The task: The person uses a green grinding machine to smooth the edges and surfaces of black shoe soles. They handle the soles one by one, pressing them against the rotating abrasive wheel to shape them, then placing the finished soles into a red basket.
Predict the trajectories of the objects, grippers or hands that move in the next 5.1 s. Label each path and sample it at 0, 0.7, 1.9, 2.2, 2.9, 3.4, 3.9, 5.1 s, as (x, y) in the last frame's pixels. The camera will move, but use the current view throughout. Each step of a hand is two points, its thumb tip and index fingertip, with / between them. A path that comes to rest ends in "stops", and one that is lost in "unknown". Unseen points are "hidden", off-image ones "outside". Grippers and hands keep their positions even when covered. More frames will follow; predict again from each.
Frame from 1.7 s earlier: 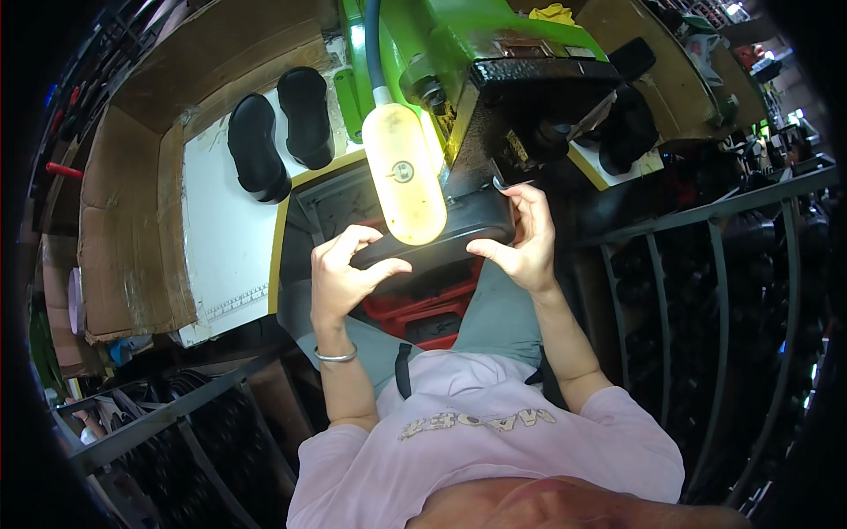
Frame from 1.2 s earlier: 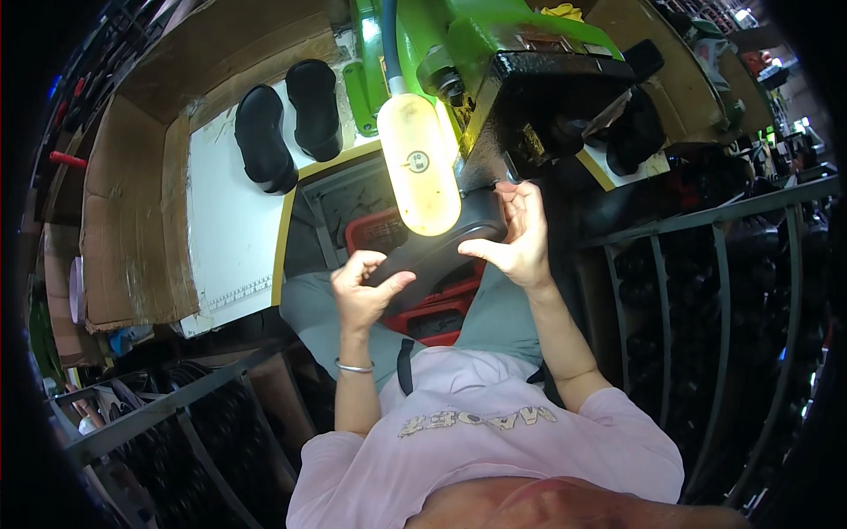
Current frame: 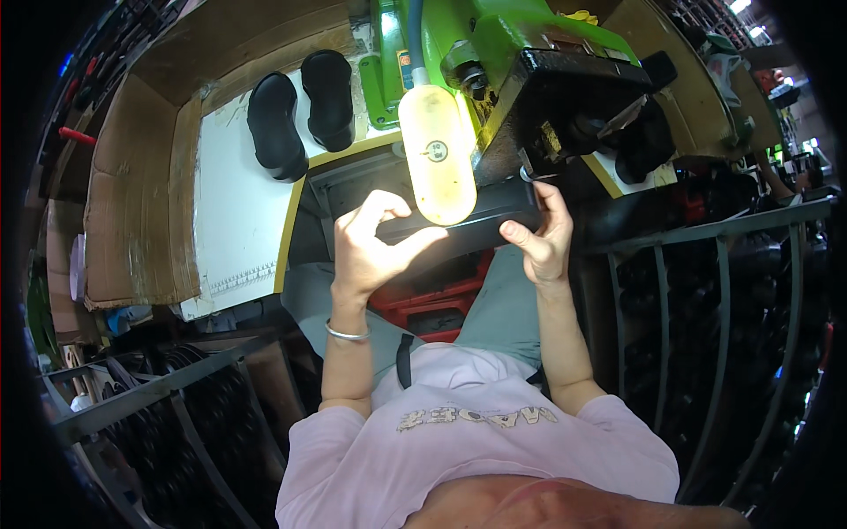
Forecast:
black shoe sole: (457, 221) (457, 222) (462, 219) (382, 296) (277, 116) (272, 122) stops
black shoe sole: (328, 99) (328, 99) (328, 99) (328, 99) (328, 99) (328, 99) (326, 86) (478, 229)
left hand: (441, 231)/(406, 214) (436, 228)/(404, 212) (459, 249)/(435, 224) (375, 293)/(341, 271) (260, 295)/(255, 295) (331, 257)/(318, 256) (351, 127)/(341, 108) (486, 223)/(477, 215)
right hand: (500, 228)/(520, 187) (502, 228)/(520, 189) (469, 244)/(494, 209) (416, 299)/(394, 257) (298, 172)/(277, 144) (437, 278)/(436, 255) (455, 267)/(457, 245) (443, 290)/(437, 263)

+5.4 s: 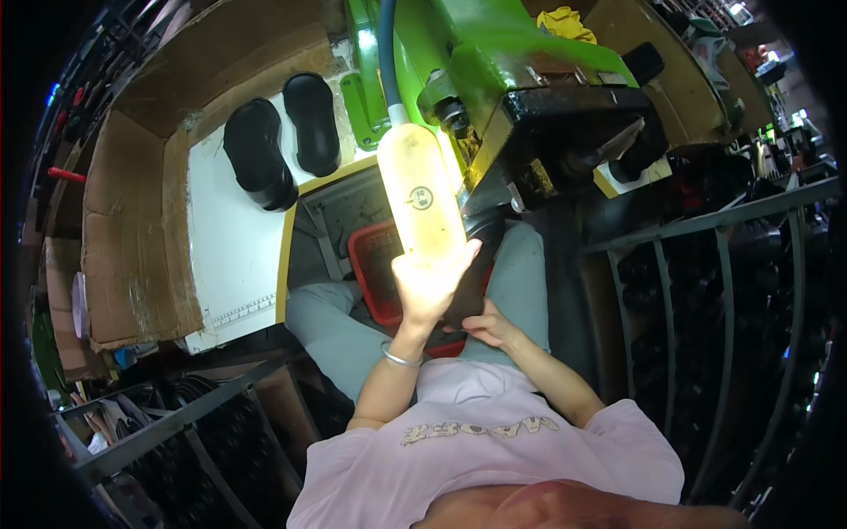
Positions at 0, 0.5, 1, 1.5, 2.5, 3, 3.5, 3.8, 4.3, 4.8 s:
black shoe sole: (470, 264) (470, 270) (335, 171) (299, 120) hidden hidden hidden hidden hidden hidden
black shoe sole: hidden hidden hidden hidden (643, 133) (643, 133) (643, 133) (643, 133) (642, 143) (728, 149)
left hand: (471, 247)/(463, 241) (439, 268)/(427, 257) (329, 285)/(329, 271) (301, 327)/(291, 324) (304, 278)/(310, 276) (571, 88)/(577, 105) (583, 95)/(569, 104) (596, 130)/(564, 127) (578, 126)/(565, 137) (318, 327)/(303, 307)
right hand: (462, 325)/(449, 298) (516, 282)/(511, 252) (405, 252)/(430, 209) (336, 162)/(312, 140) (567, 270)/(577, 261) (659, 152)/(644, 153) (643, 133)/(624, 144) (641, 156)/(629, 160) (638, 156)/(629, 164) (723, 178)/(718, 170)

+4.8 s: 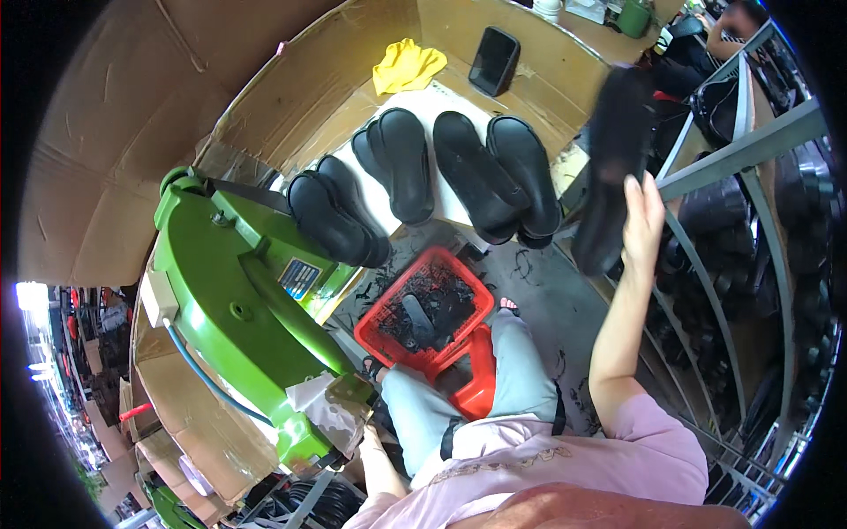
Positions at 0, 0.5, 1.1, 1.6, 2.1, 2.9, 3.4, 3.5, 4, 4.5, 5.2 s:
black shoe sole: (611, 169) (470, 353) (456, 410) (406, 389) (402, 372) (432, 365) (606, 224) (590, 202) (532, 195) (523, 166) (588, 160)
left hand: (354, 425)/(338, 415) (338, 402)/(319, 413) (344, 398)/(329, 396) (408, 394)/(400, 389) (388, 371)/(385, 368) (413, 393)/(391, 370) (459, 352)/(460, 343) (461, 345)/(463, 337) (441, 229)/(433, 207) (458, 172)/(463, 168) (448, 169)/(449, 160)
right hand: (630, 178)/(624, 163) (476, 345)/(468, 333) (455, 399)/(439, 402) (437, 386)/(420, 371) (420, 397)/(409, 373) (476, 373)/(470, 345) (605, 250)/(632, 248) (591, 225)/(615, 217) (523, 215)/(540, 198) (540, 179)/(541, 160) (606, 190)/(601, 164)

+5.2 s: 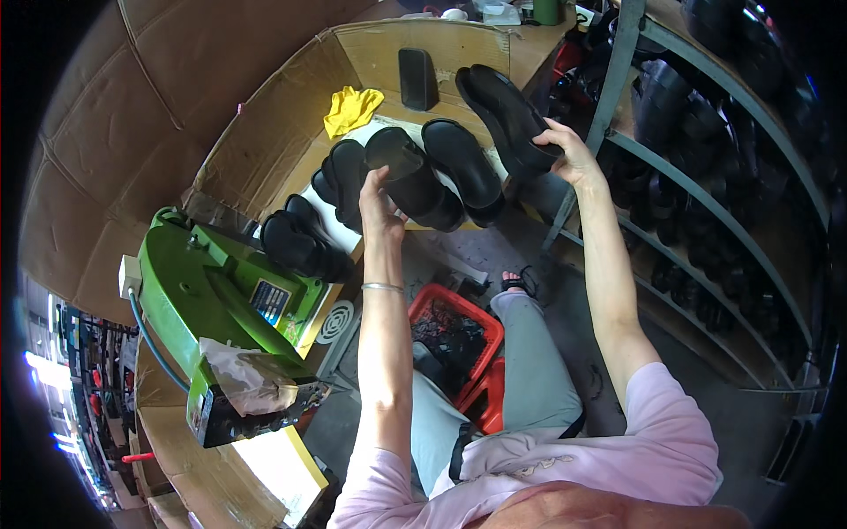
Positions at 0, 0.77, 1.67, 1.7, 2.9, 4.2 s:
black shoe sole: (510, 116) (533, 144) (463, 163) (458, 166) (458, 166) hidden
black shoe sole: (463, 168) (478, 154) (426, 373) (427, 378) (372, 385) (468, 165)
left hand: (381, 168)/(388, 166) (511, 199)/(504, 194) (439, 452)/(440, 457) (440, 456)/(441, 461) (361, 384)/(352, 391) (414, 344)/(406, 331)
right hand: (540, 138)/(529, 119) (558, 164)/(547, 144) (472, 161)/(483, 148) (475, 166)/(487, 152) (377, 372)/(370, 351) (501, 250)/(522, 217)

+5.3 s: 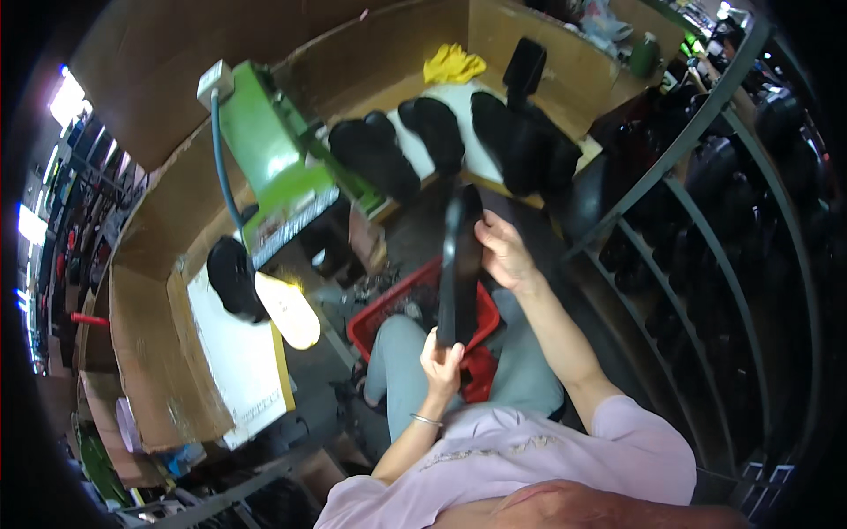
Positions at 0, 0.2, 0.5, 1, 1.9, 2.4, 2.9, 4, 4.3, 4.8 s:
black shoe sole: (459, 264) (412, 308) (410, 309) (425, 316) (426, 316) (412, 327) (507, 248) (455, 125) (456, 124) (448, 138)
black shoe sole: hidden hidden hidden hidden hidden hidden (431, 136) (435, 150) (453, 202) (415, 337)
left hand: (462, 347)/(450, 325) (427, 343)/(394, 311) (407, 314)/(398, 308) (402, 308)/(397, 305) (401, 300)/(398, 303) (397, 333)/(387, 327) (428, 228)/(445, 225) (462, 187)/(458, 190) (453, 249)/(454, 234) (409, 387)/(430, 368)
right hand: (477, 226)/(468, 211) (418, 309)/(412, 285) (418, 322)/(416, 294) (461, 356)/(448, 330) (454, 364)/(450, 342) (449, 358)/(441, 330) (504, 318)/(510, 291) (458, 166)/(456, 147) (455, 160)/(453, 145) (446, 230)/(451, 197)

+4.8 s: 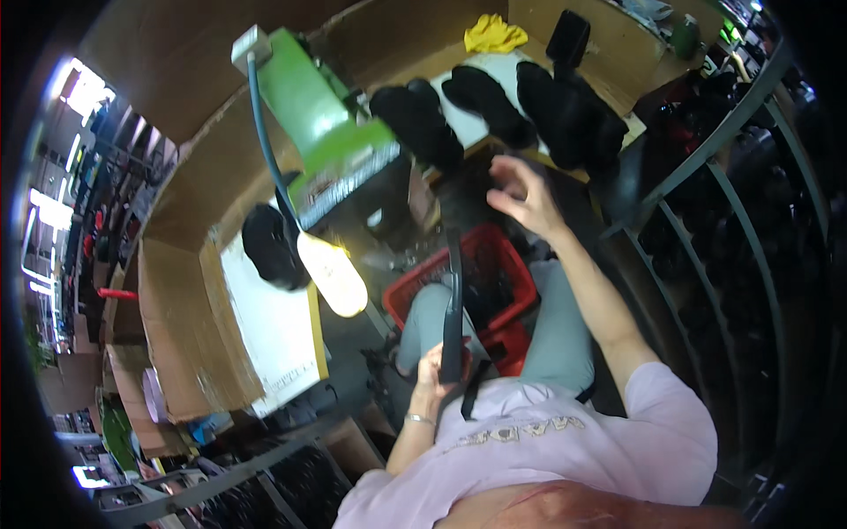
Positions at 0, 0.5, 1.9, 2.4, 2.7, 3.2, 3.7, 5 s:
black shoe sole: (454, 307) (445, 294) (457, 290) (509, 218) (501, 98) (493, 89) (494, 89) (483, 83)
black shoe sole: (414, 126) (414, 126) (414, 126) (414, 126) (414, 126) (414, 126) (405, 113) (437, 126)
left hand: (444, 358)/(466, 339) (445, 303)/(438, 291) (455, 301)/(437, 300) (468, 308)/(451, 284) (468, 326)/(465, 316) (498, 289)/(499, 292) (435, 198)/(446, 195) (441, 163)/(456, 156)
right hand: (490, 198)/(495, 165) (458, 302)/(461, 285) (471, 310)/(463, 284) (533, 288)/(542, 265) (538, 143)/(556, 131) (484, 126)/(492, 109) (429, 164)/(434, 129) (477, 115)/(487, 108)

